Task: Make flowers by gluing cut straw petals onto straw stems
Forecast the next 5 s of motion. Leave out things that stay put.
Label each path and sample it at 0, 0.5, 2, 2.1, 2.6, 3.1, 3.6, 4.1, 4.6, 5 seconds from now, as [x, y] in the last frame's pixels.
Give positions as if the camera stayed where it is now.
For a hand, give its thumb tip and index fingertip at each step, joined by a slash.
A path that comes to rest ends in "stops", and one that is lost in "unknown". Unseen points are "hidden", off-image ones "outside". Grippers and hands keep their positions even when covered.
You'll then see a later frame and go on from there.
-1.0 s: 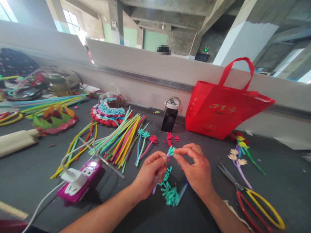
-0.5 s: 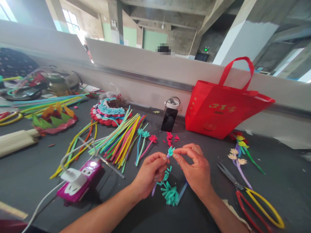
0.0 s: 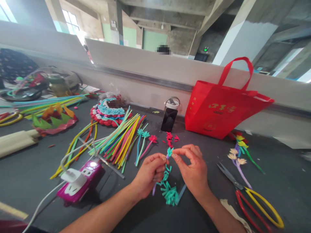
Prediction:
teal straw petal: hidden hidden hidden [175, 160] [170, 155] [171, 154] stops
left hand: [167, 159]/[166, 165] [164, 154]/[165, 160] [164, 153]/[163, 158] [165, 153]/[163, 158] [166, 154]/[165, 160] [166, 155]/[166, 160] [167, 155]/[166, 161] [168, 157]/[167, 162] stops
right hand: [174, 153]/[174, 154] [182, 150]/[180, 149] [176, 163]/[173, 165] [177, 158]/[174, 158] [173, 155]/[172, 155] [174, 154]/[174, 155] stops

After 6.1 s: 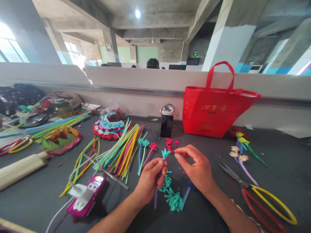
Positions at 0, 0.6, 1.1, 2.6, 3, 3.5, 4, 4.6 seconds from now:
blue hot glue gun: [192, 184] [192, 184] [192, 184] [209, 172] [199, 177] [199, 175] [202, 176] [194, 184]
left hand: [164, 160]/[166, 165] [163, 160]/[164, 165] [162, 160]/[164, 165] [162, 160]/[163, 166] [165, 162]/[167, 169] [163, 161]/[165, 165] [161, 159]/[162, 166] [167, 165]/[168, 172]
right hand: [178, 154]/[175, 155] [174, 159]/[172, 161] [174, 165]/[173, 167] [212, 177]/[201, 176] [194, 182]/[191, 184] [195, 181]/[193, 179] [195, 180]/[193, 176] [188, 189]/[189, 186]

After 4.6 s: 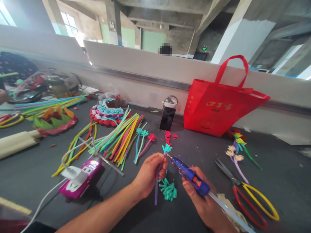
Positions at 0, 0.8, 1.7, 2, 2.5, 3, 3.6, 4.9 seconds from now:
right hand: [185, 181]/[185, 178] [186, 179]/[187, 179] [186, 179]/[187, 181] [186, 180]/[187, 178] [186, 179]/[189, 183] [187, 181]/[188, 184] [186, 179]/[187, 181] [183, 185]/[184, 172]

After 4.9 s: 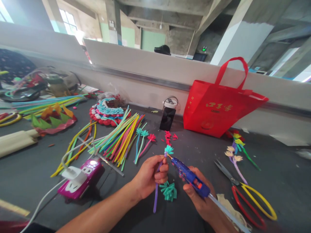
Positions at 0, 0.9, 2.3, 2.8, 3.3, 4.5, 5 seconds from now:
teal flower with purple straw stem: [166, 156] [158, 149] [162, 152] [165, 155] stops
blue hot glue gun: [192, 179] [192, 180] [191, 190] stops
teal straw petal: hidden hidden [176, 165] [176, 155] [167, 154] [170, 154] [171, 154]
left hand: [166, 158]/[165, 164] [159, 151]/[159, 156] [163, 153]/[162, 160] [165, 155]/[165, 162] [166, 155]/[165, 163] [168, 156]/[166, 163] [168, 156]/[166, 163]
right hand: [183, 186]/[184, 173] [194, 181]/[196, 177] [179, 167]/[173, 162] [179, 155]/[178, 154] [172, 155]/[171, 155] [175, 154]/[175, 155] [175, 153]/[175, 155]

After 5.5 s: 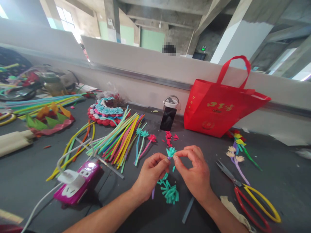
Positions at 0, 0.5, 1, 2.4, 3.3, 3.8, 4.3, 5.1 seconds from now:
teal flower with purple straw stem: [169, 158] [168, 157] [168, 156] [169, 158] [167, 155] [162, 151] [161, 153] [167, 152]
left hand: [171, 159]/[169, 165] [169, 157]/[167, 164] [169, 157]/[166, 164] [170, 158]/[168, 165] [168, 156]/[166, 163] [163, 152]/[163, 159] [163, 153]/[162, 159] [170, 152]/[168, 160]
right hand: [177, 156]/[178, 158] [176, 155]/[176, 156] [178, 156]/[179, 159] [179, 156]/[179, 159] [182, 153]/[182, 151] [177, 171]/[172, 170] [178, 171]/[174, 170] [185, 160]/[181, 160]

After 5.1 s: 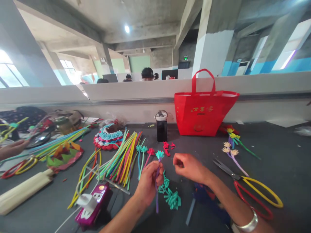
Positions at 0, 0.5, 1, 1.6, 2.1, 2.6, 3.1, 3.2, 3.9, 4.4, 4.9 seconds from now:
teal flower with purple straw stem: [159, 162] [177, 155] [174, 155] [169, 147] [170, 148] [175, 149] [175, 151] [175, 151] stops
left hand: [161, 162]/[161, 169] [178, 156]/[179, 164] [175, 156]/[176, 161] [171, 148]/[172, 152] [172, 148]/[173, 151] [176, 150]/[177, 153] [176, 151]/[176, 156] stops
right hand: [178, 166]/[175, 167] [187, 148]/[184, 148] [182, 149]/[180, 149] stops

